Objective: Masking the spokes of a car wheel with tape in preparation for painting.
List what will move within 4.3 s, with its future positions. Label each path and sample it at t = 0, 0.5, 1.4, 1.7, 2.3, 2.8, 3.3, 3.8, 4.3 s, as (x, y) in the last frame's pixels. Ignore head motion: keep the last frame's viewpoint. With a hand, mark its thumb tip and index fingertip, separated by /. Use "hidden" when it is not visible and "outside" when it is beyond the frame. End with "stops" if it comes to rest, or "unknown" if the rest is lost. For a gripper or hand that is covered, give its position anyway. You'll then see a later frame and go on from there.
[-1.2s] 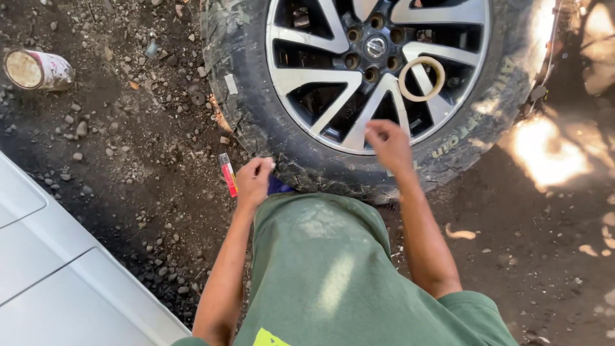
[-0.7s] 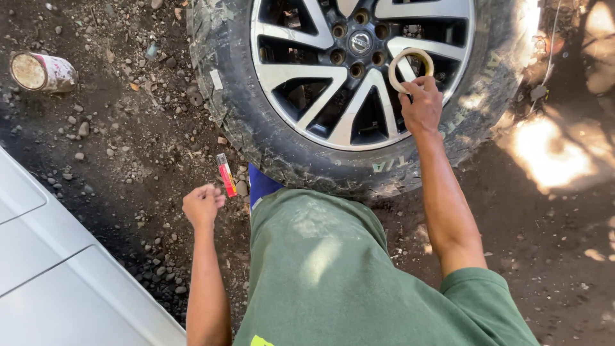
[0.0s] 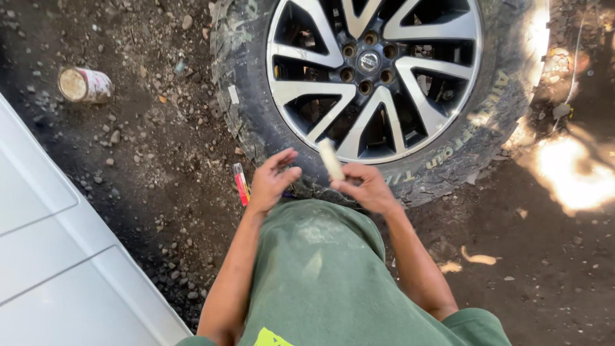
roll of masking tape: (331, 161) (292, 120) (299, 33) (299, 27) hidden hidden (297, 23) (329, 31) (329, 28)
left hand: (298, 172)/(292, 151) (278, 106)/(276, 107) (260, 31)/(255, 35) (259, 23)/(255, 28) (260, 19)/(256, 24) (258, 18)/(247, 16) (284, 57)/(273, 27) (288, 61)/(275, 29) (290, 61)/(275, 30)
right hand: (334, 185)/(334, 179) (300, 143)/(304, 138) (289, 40)/(309, 44) (284, 36)/(312, 41) (287, 32)/(311, 33) (286, 31)/(311, 34) (285, 32)/(310, 39) (322, 40)/(338, 44) (321, 38)/(337, 45)

